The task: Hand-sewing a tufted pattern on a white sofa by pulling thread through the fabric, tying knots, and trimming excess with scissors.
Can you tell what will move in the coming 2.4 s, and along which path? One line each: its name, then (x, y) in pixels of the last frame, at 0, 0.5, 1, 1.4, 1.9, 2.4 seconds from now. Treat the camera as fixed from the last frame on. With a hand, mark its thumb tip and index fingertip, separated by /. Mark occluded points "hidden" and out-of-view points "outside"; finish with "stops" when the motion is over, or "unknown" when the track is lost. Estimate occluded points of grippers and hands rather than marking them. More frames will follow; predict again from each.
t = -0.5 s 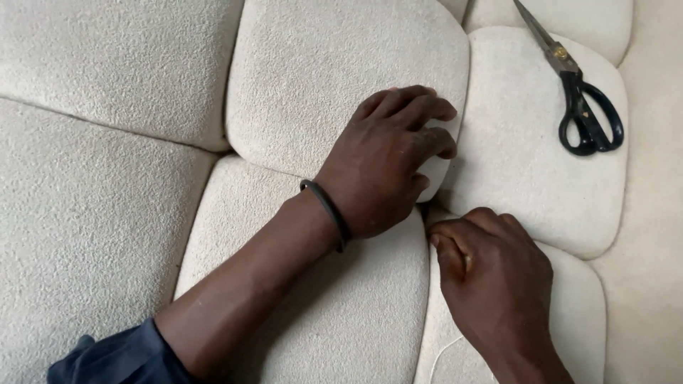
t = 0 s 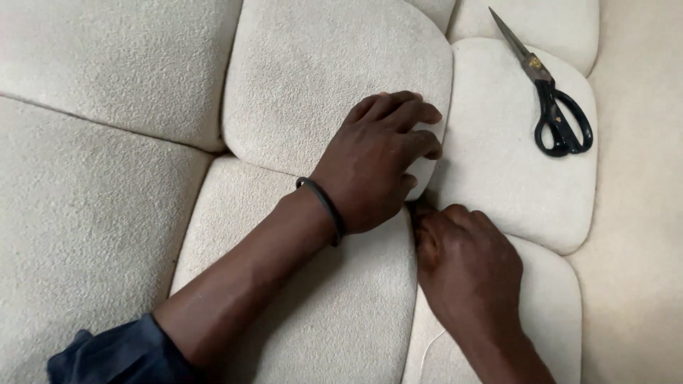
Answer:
white thread: (435, 338) (459, 315) (463, 322) (445, 334) (443, 333) (450, 304)
right hand: (427, 236)/(419, 225) (436, 235)/(436, 238) (438, 242)/(436, 247) (433, 245)/(437, 246) (420, 223)/(428, 238) (430, 228)/(436, 230)

